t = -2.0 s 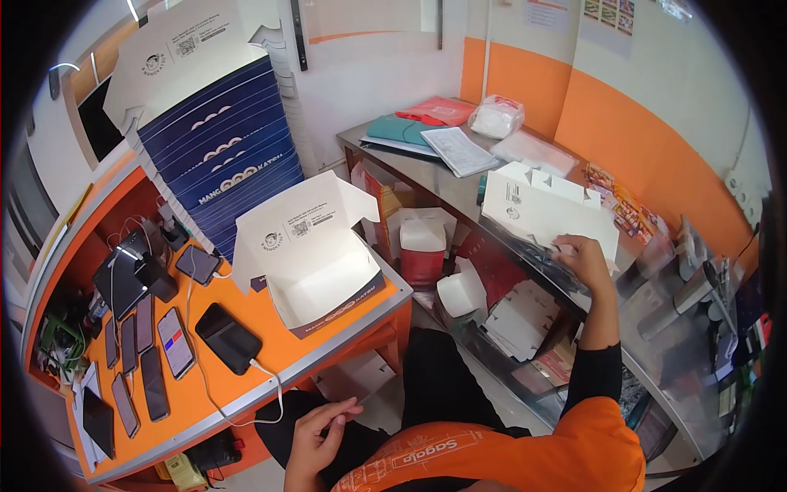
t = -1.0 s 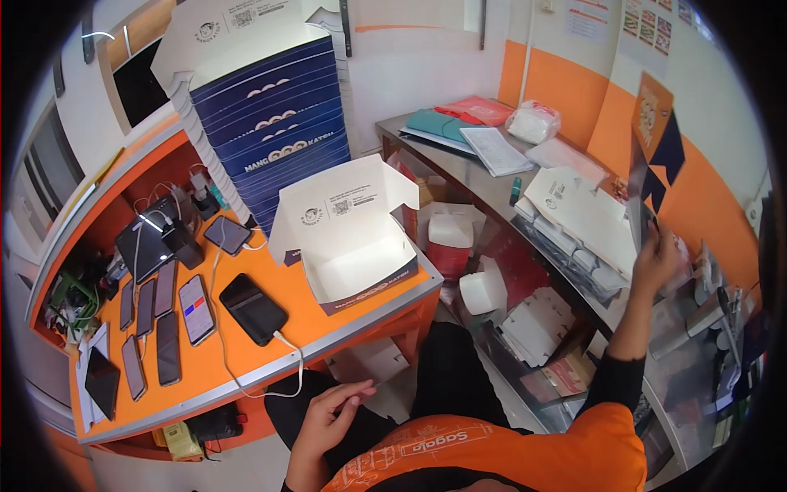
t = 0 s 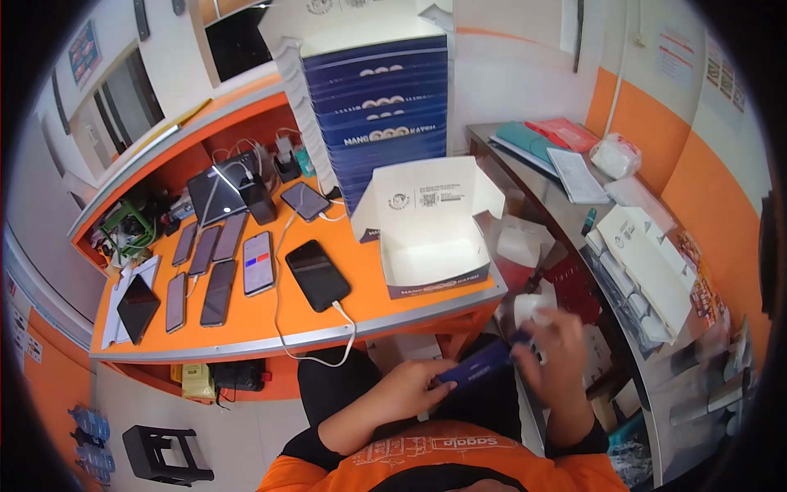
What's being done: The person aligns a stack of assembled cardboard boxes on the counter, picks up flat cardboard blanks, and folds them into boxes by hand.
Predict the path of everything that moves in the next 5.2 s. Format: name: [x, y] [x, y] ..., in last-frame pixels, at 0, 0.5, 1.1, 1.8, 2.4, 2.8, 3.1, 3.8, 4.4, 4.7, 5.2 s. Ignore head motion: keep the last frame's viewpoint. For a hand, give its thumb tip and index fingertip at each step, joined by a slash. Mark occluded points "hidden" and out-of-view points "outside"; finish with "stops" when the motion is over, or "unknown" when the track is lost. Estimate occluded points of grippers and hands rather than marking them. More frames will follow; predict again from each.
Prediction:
blue and white cardboard food box (folded from a blank): [482, 363] [477, 362] [464, 385] [527, 337] [534, 334] [533, 335] [537, 345] [531, 364] [502, 367] [493, 372] [488, 376]
left hand: [455, 390]/[460, 375] [471, 360]/[479, 365] [472, 377]/[479, 378] [525, 325]/[531, 318] [532, 365]/[541, 336] [531, 375]/[543, 338] [509, 377]/[543, 360] [501, 398]/[508, 391] [490, 387]/[490, 391] [490, 381]/[494, 390] [493, 388]/[495, 395]
right hand: [525, 339]/[527, 311] [510, 346]/[505, 321] [482, 374]/[474, 357] [507, 398]/[521, 374] [529, 384]/[543, 361] [527, 380]/[543, 356] [579, 352]/[583, 333] [572, 349]/[563, 350] [524, 355]/[524, 351] [509, 375]/[514, 355] [501, 392]/[501, 372]

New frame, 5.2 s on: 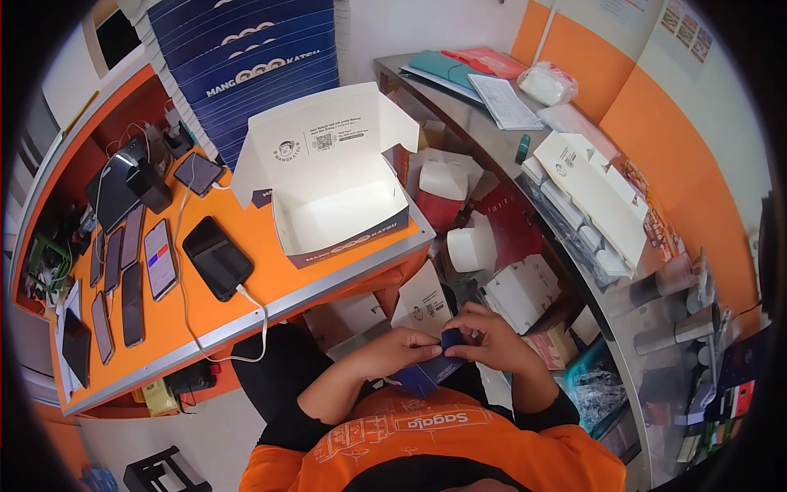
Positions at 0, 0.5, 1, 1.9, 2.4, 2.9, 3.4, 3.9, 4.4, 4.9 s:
blue and white cardboard food box (folded from a blank): [430, 338] [436, 342] [435, 340] [475, 327] [440, 330] [527, 263] [341, 173] [344, 163] [336, 169] [316, 179]
short stack of open blue and white cardboard boxes: [333, 176] [333, 176] [333, 176] [333, 176] [333, 176] [333, 176] [302, 219] [293, 205] [296, 212] [337, 251]
left hand: [439, 351]/[444, 357] [444, 354]/[450, 353] [452, 341]/[458, 337] [493, 341]/[497, 322] [493, 358]/[500, 326] [296, 349]/[323, 350] [316, 290]/[297, 250] [327, 272]/[302, 245] [332, 265]/[311, 261] [343, 279]/[320, 264]
right hand: [449, 355]/[445, 332] [454, 345]/[448, 329] [463, 351]/[461, 324] [506, 366]/[508, 350] [489, 346]/[501, 315] [554, 247]/[556, 227] [380, 154]/[376, 139] [381, 164]/[392, 152] [376, 144]/[384, 126] [330, 248]/[330, 229]

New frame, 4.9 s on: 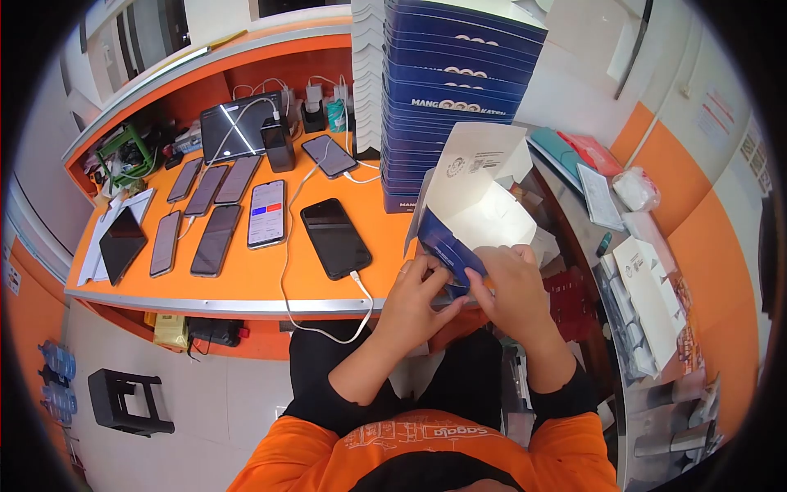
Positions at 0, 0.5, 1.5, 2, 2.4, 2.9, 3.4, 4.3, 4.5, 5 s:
blue and white cardboard food box (folded from a blank): [477, 215] [477, 218] [492, 207] [501, 206] [476, 215] [470, 211] stops
blue and white cardboard food box (folded from a blank): [648, 298] [648, 298] [648, 298] [648, 298] [648, 298] [648, 298] [648, 298] [648, 298] [655, 297] [678, 332]
short stack of open blue and white cardboard boxes: [445, 277] [448, 277] [464, 278] [472, 279] [457, 278] [464, 275] stops
left hand: [460, 301]/[450, 282] [457, 299]/[448, 277] [427, 246]/[429, 245] [441, 255]/[440, 260] [404, 234]/[392, 214] [434, 233]/[421, 221] [415, 230]/[420, 221] [420, 287]/[399, 232] [431, 301]/[414, 241] [492, 345]/[500, 292]
right hand: [471, 273]/[479, 258] [467, 283]/[470, 272] [458, 240]/[473, 243] [456, 260]/[465, 262] [511, 200]/[511, 202] [517, 197]/[502, 215] [518, 222]/[503, 222] [628, 331]/[652, 314] [645, 361]/[666, 347] [696, 396]/[697, 391]

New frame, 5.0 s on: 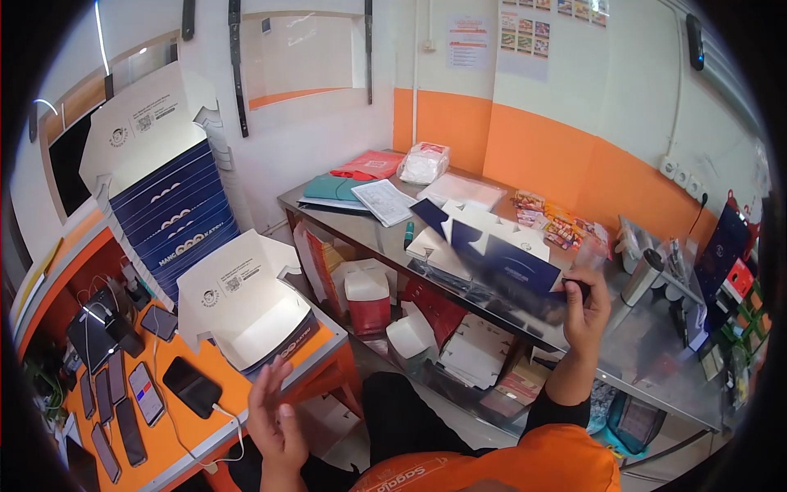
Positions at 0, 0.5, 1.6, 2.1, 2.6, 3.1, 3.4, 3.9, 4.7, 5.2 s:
blue and white cardboard food box (folded from a blank): [492, 256] [399, 411] [352, 415] [365, 428] [343, 470] outside outside outside [302, 471] [335, 466]
left hand: [285, 405]/[265, 365] [389, 395]/[394, 396] [367, 397]/[372, 387] [361, 424]/[365, 415] outside/[353, 477] outside outside outside/[330, 491] [319, 465]/[297, 433] [361, 449]/[324, 422]
right hand: [569, 280]/[566, 276] [418, 354]/[414, 343] [372, 387]/[358, 372] [363, 384]/[354, 366] unknown

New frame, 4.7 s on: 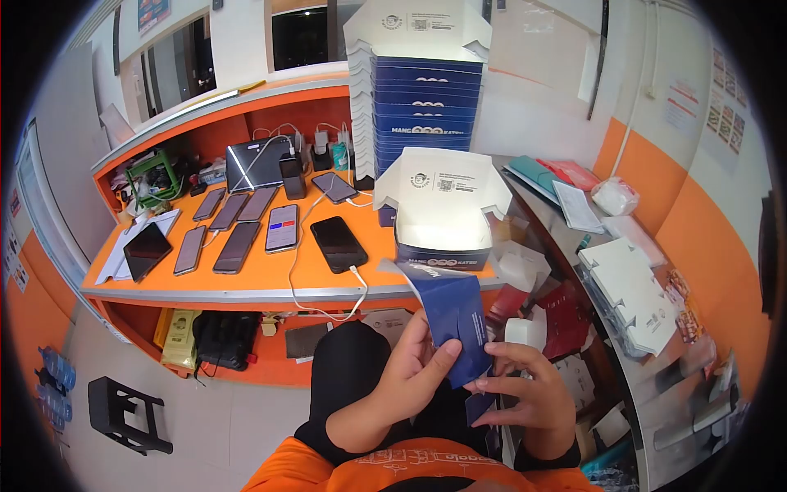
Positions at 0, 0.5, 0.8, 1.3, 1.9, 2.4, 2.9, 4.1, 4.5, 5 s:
blue and white cardboard food box (folded from a blank): [455, 330] [470, 346] [457, 345] [463, 352] [509, 380] [511, 395] [489, 388] [446, 394] [442, 393] [446, 387]
left hand: [457, 343]/[457, 307] [483, 362]/[471, 320] [469, 360]/[460, 325] [465, 418]/[489, 391] outside outside outside [444, 394]/[449, 396] stops
right hand: [477, 420]/[478, 381] [501, 390]/[512, 353] [482, 386]/[486, 353] [507, 344]/[493, 336] [483, 377]/[460, 377] [493, 385]/[471, 386] [519, 388]/[493, 384] [469, 378]/[465, 368] [466, 390]/[468, 375] [464, 397]/[463, 380]

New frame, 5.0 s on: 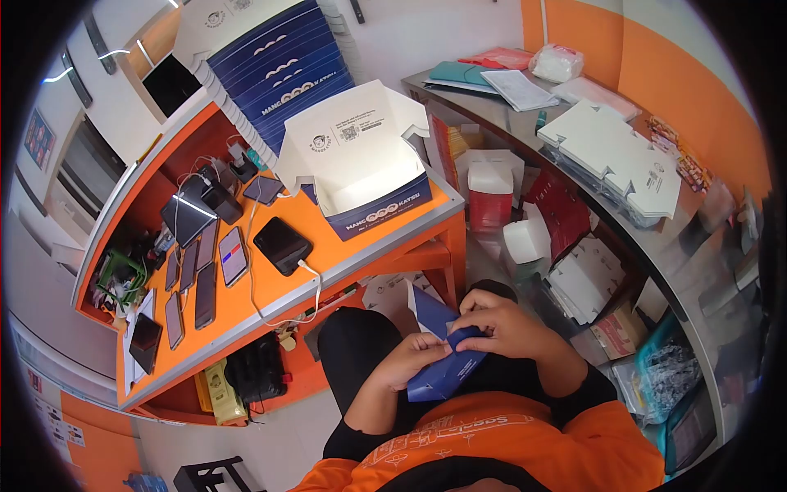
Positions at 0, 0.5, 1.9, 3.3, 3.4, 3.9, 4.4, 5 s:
blue and white cardboard food box (folded from a blank): [362, 160] [362, 160] [362, 160] [386, 207] [383, 207] [369, 221] [374, 221] [380, 218]
blue and white cardboard food box (folded from a blank): [443, 344] [480, 321] [441, 348] [361, 141] [346, 149] [337, 159] [339, 157] [359, 150]
short stack of open blue and white cardboard boxes: [384, 218] [384, 218] [384, 218] [391, 223] [388, 223] [374, 237] [378, 239] [383, 235]
left hand: [445, 349]/[455, 349] [456, 313]/[454, 285] [472, 371]/[477, 357] [353, 222]/[341, 226] [351, 224]/[339, 228] [367, 245]/[346, 227] [359, 247]/[335, 221] [315, 211]/[325, 213]
right hand: [463, 350]/[455, 332] [493, 395]/[478, 341] [486, 306]/[473, 274] [401, 131]/[405, 116] [368, 134]/[379, 115] [351, 215]/[352, 190] [366, 219]/[365, 192] [333, 197]/[341, 179]

